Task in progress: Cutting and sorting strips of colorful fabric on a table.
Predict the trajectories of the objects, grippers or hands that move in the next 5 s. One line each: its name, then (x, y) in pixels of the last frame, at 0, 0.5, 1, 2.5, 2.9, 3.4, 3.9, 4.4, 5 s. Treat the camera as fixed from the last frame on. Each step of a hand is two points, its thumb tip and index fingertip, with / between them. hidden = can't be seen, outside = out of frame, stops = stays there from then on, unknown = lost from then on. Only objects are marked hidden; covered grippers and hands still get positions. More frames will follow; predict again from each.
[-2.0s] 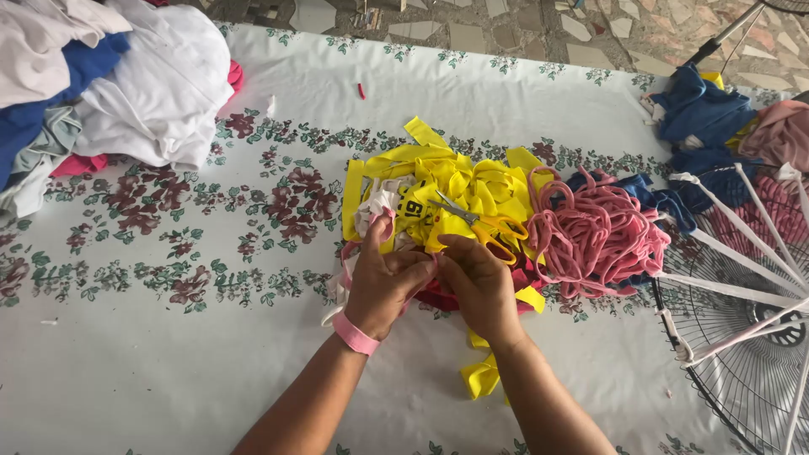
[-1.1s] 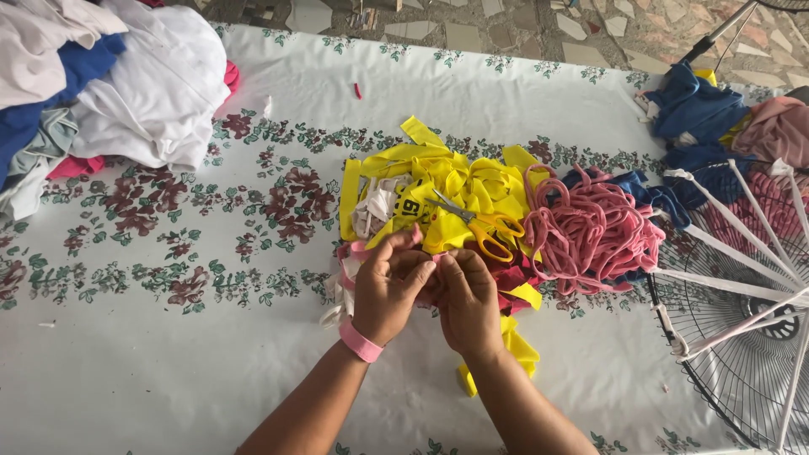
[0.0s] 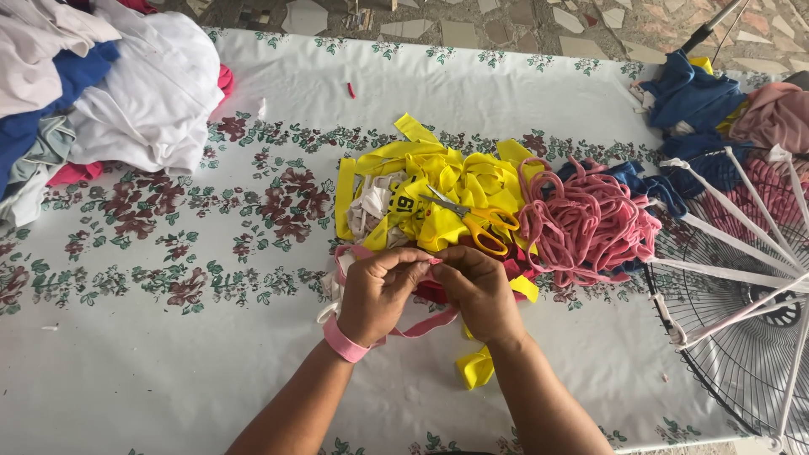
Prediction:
pink fabric strip: (434, 262) (446, 255) (429, 275) (416, 275) (405, 327) (391, 300) (423, 266) (412, 291) (405, 286)
left hand: (427, 265)/(433, 257) (449, 281)/(450, 279) (418, 272)/(422, 265) (406, 261)/(407, 252) (415, 268)/(418, 247) (357, 227)/(357, 227) (421, 276)/(427, 254) (419, 270)/(428, 268) (408, 259)/(415, 259)
right hand: (434, 271)/(435, 262) (449, 260)/(447, 254) (432, 281)/(433, 273) (437, 279)/(429, 276) (416, 285)/(422, 268) (414, 294)/(411, 298) (438, 262)/(434, 253) (428, 288)/(425, 277) (423, 286)/(418, 284)

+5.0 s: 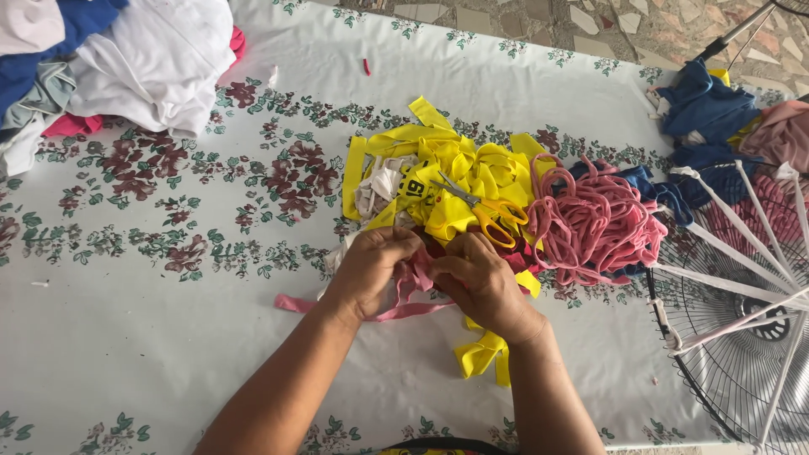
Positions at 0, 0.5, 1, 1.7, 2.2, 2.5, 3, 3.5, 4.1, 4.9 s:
pink fabric strip: (417, 270) (448, 269) (448, 263) (435, 250) (438, 254) (439, 256) (441, 255) (438, 259) (432, 267) (419, 221)
left hand: (420, 243)/(427, 244) (439, 259)/(434, 235) (440, 263)/(441, 257) (433, 250)/(435, 247) (440, 248)/(442, 252) (433, 243)/(429, 247) (447, 267)/(438, 265) (435, 265)/(433, 265) (429, 250)/(431, 256) (338, 210)/(346, 211)
right hand: (437, 271)/(431, 270) (465, 244)/(451, 252) (451, 257)/(448, 249) (440, 252)/(438, 248) (441, 253)/(435, 253) (454, 256)/(454, 249) (452, 261)/(446, 253) (455, 263)/(446, 261) (436, 266)/(435, 255) (499, 224)/(503, 244)

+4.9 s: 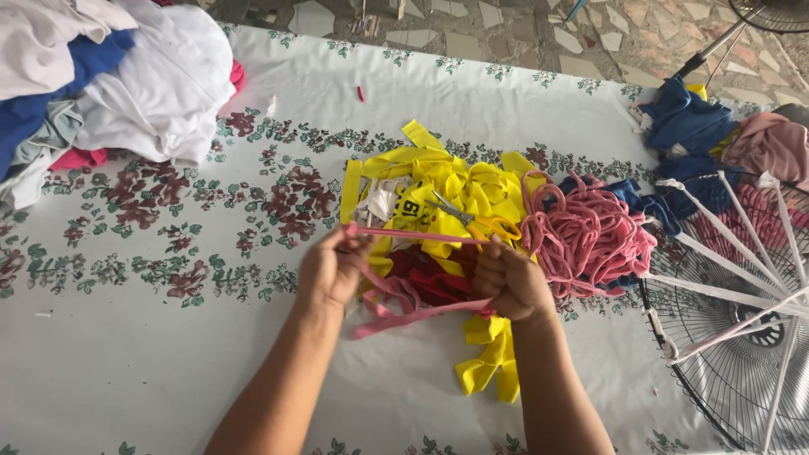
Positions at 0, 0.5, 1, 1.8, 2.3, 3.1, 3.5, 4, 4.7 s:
pink fabric strip: (417, 235) (436, 254) (420, 269) (429, 249) (432, 251) (433, 258) (436, 263) (443, 284) (438, 284)
left hand: (338, 225)/(345, 227) (385, 224)/(384, 233) (398, 235)/(394, 239) (339, 226)/(335, 226) (345, 225)/(339, 224) (429, 259)/(436, 259) (440, 263)/(447, 260) (443, 266)/(449, 264) (435, 268)/(443, 265)
right hand: (496, 236)/(500, 256) (501, 245)/(496, 254) (453, 260)/(457, 281) (559, 228)/(556, 237) (539, 227)/(542, 218) (440, 271)/(441, 256) (443, 266)/(441, 265) (446, 272)/(452, 268) (446, 271)/(442, 266)

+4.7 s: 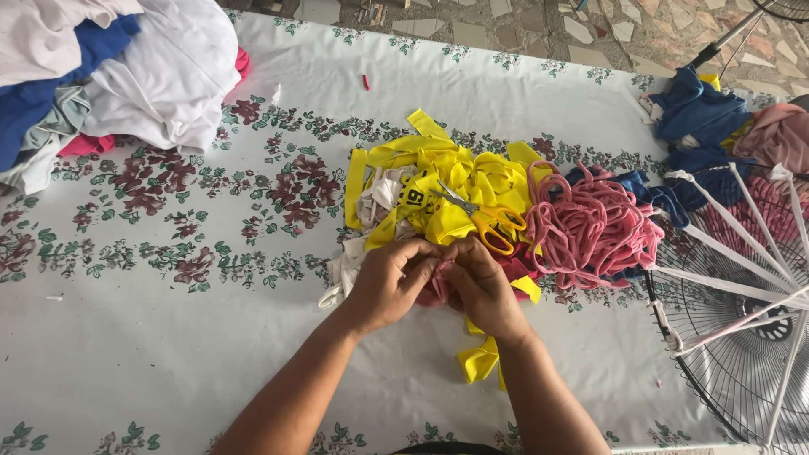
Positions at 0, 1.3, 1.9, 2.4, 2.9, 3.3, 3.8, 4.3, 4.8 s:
pink fabric strip: (440, 278) (428, 247) (433, 256) (437, 269) (439, 275) (432, 265) (434, 250) (435, 259) (438, 266)
left hand: (437, 262)/(445, 259) (387, 230)/(388, 208) (405, 241)/(412, 242) (425, 271)/(435, 260) (435, 269)/(436, 272) (421, 247)/(426, 256) (402, 249)/(404, 263) (439, 267)/(440, 250) (437, 262)/(439, 260)
right hand: (448, 265)/(445, 260) (464, 266)/(459, 261) (460, 273)/(450, 269) (449, 268)/(445, 265) (448, 276)/(445, 269) (443, 272)/(440, 268) (461, 255)/(456, 252) (439, 266)/(440, 263) (445, 266)/(445, 265)

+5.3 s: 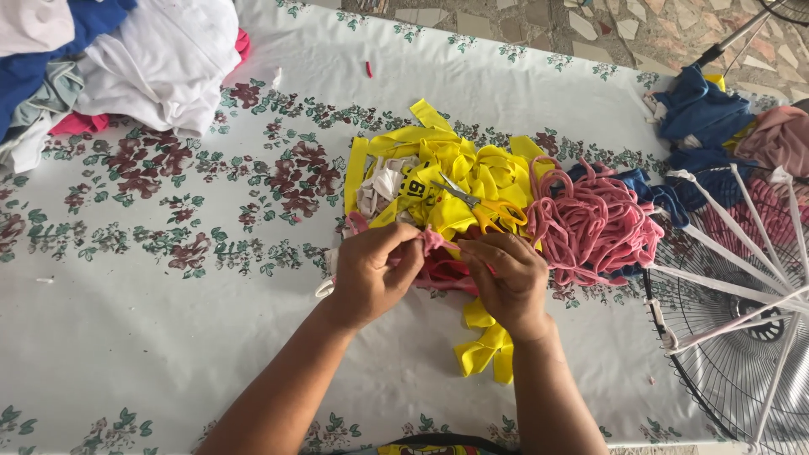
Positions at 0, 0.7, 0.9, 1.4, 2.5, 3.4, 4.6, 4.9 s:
pink fabric strip: (435, 240) (446, 248) (446, 253) (435, 247) (443, 237) (432, 261) (459, 273) (452, 277)
left hand: (422, 240)/(423, 244) (448, 255)/(448, 255) (437, 247)/(437, 250) (420, 236)/(417, 230) (401, 238)/(406, 227) (422, 251)/(428, 247) (452, 275)/(461, 278) (440, 272)/(454, 261)
right hand: (466, 253)/(462, 242) (456, 256)/(456, 255) (474, 246)/(463, 254) (455, 268)/(440, 257) (505, 234)/(501, 241) (451, 263)/(449, 257) (450, 267)/(457, 283) (468, 267)/(463, 276)

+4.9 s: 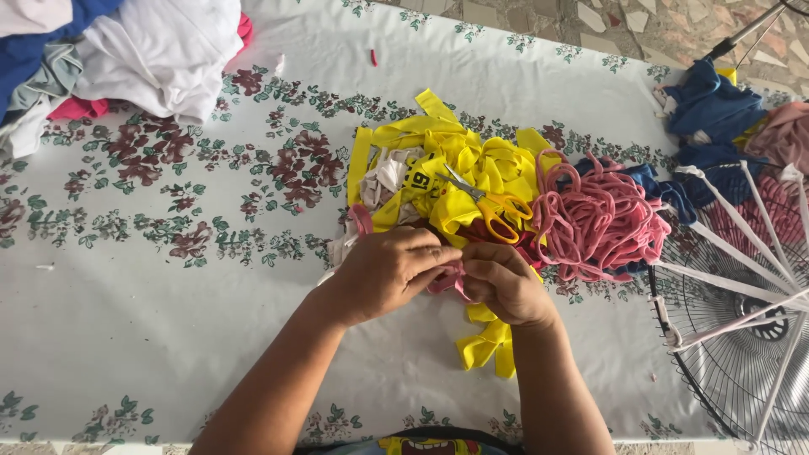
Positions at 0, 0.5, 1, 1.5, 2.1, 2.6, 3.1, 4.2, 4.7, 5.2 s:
pink fabric strip: (453, 272) (448, 262) (448, 267) (452, 252) (444, 246) (443, 269) (442, 227) (364, 241) (447, 227) (341, 234)
left hand: (441, 267)/(455, 256) (437, 271)/(433, 266) (442, 268)/(432, 273) (426, 249)/(417, 263) (420, 247)/(413, 250) (436, 254)/(428, 261) (396, 224)/(390, 228) (455, 213)/(443, 251) (388, 204)/(377, 235) (437, 212)/(445, 199)
right hand: (468, 263)/(463, 271) (465, 266)/(464, 258) (464, 283)/(463, 276) (490, 253)/(488, 253) (473, 246)/(472, 248) (450, 257)/(447, 278) (504, 221)/(502, 250) (449, 237)/(448, 270) (528, 212)/(533, 236) (454, 233)/(451, 265)

